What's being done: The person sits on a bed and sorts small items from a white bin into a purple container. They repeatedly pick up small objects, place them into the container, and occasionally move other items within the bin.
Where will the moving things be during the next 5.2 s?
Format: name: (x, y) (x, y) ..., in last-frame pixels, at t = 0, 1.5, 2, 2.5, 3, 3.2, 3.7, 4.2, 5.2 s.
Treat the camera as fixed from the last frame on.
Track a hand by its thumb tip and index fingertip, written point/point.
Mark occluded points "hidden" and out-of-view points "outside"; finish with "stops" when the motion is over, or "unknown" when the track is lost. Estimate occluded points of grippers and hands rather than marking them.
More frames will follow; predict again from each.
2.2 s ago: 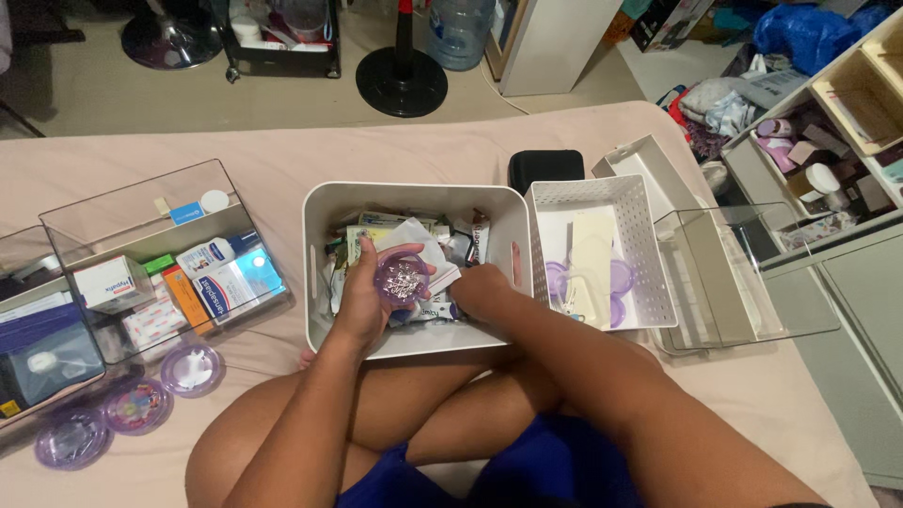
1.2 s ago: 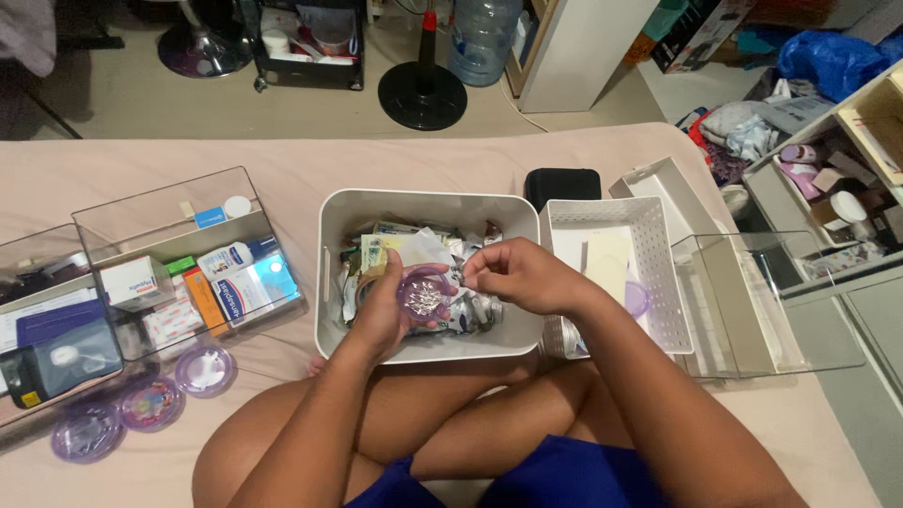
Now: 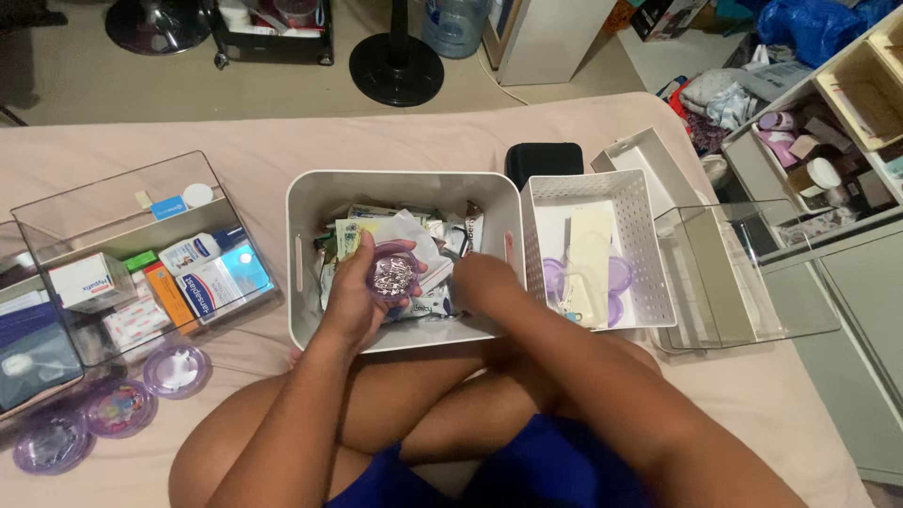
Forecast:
round purple container of silver pieces: (394, 274) (392, 275) (391, 275) (392, 275) (390, 273) (392, 274) (390, 271) (394, 273) (350, 253)
left hand: (361, 232)/(411, 246) (358, 232)/(410, 246) (357, 232)/(409, 246) (358, 233)/(410, 247) (359, 231)/(410, 245) (361, 232)/(411, 246) (356, 228)/(408, 241) (360, 228)/(413, 243) (292, 224)/(357, 220)
right hand: (468, 300)/(472, 289) (467, 291)/(466, 287) (471, 297)/(467, 289) (463, 315)/(465, 293) (457, 322)/(464, 297) (462, 322)/(465, 302) (459, 326)/(457, 303) (468, 344)/(466, 337) (454, 301)/(452, 289)

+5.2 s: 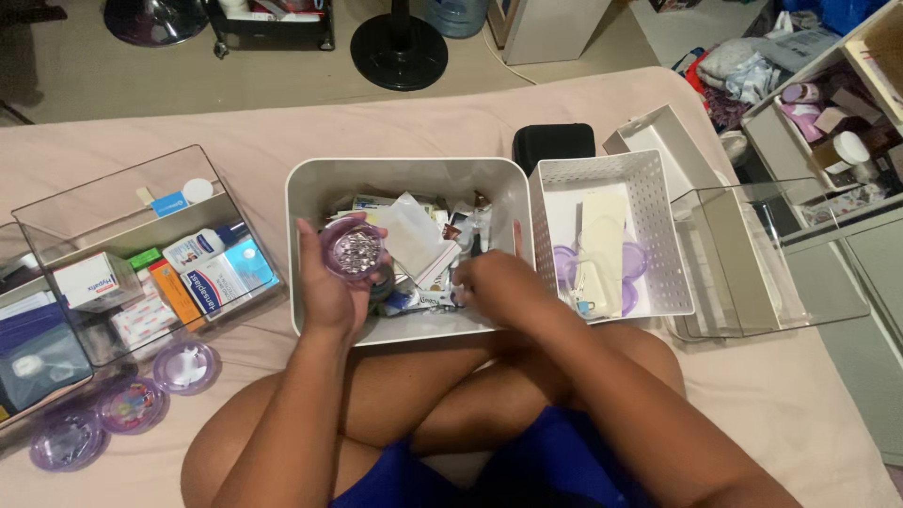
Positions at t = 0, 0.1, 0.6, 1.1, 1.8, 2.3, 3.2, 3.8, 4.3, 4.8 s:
round purple container of silver pieces: (354, 251) (352, 252) (356, 253) (342, 250) (352, 249) (352, 245) (353, 245) (383, 260) stops
small silver metal piece: hidden hidden hidden hidden hidden hidden (409, 303) (436, 248) stops
white tube with dark lettering: (429, 298) (427, 298) (439, 253) (426, 258) (426, 258) (426, 258) (426, 258) (426, 258) hidden hidden
left hand: (294, 224)/(360, 217) (290, 226)/(355, 219) (300, 223)/(364, 218) (283, 223)/(346, 215) (299, 218)/(359, 215) (302, 216)/(361, 212) (304, 215)/(360, 212) (340, 216)/(396, 232) stops
right hand: (462, 298)/(460, 285) (448, 312)/(451, 293) (459, 246)/(460, 233) (421, 305)/(397, 285) (400, 308)/(381, 301) (389, 322)/(387, 316) (414, 308)/(416, 311) (442, 248)/(442, 256) (449, 247)/(445, 246) (453, 249)/(443, 242)

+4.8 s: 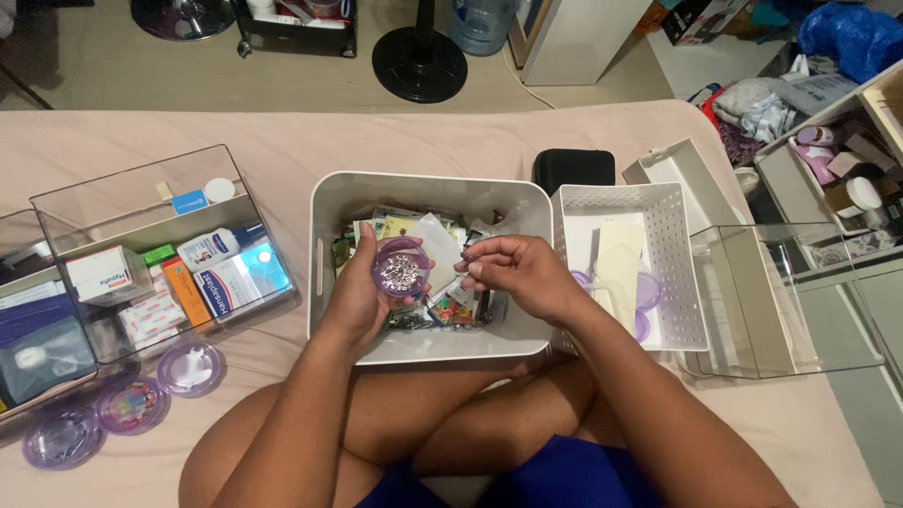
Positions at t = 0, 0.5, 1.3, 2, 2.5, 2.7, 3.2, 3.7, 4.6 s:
small silver metal piece: (461, 260) (469, 259) (454, 249) (464, 250) (464, 250) (456, 252) (414, 260) hidden hidden
right hand: (476, 265)/(465, 257) (479, 258)/(470, 262) (466, 252)/(458, 248) (479, 256)/(469, 247) (473, 254)/(467, 248) (468, 249)/(462, 245) (422, 262)/(416, 251) (425, 263)/(415, 249) (457, 263)/(450, 223)

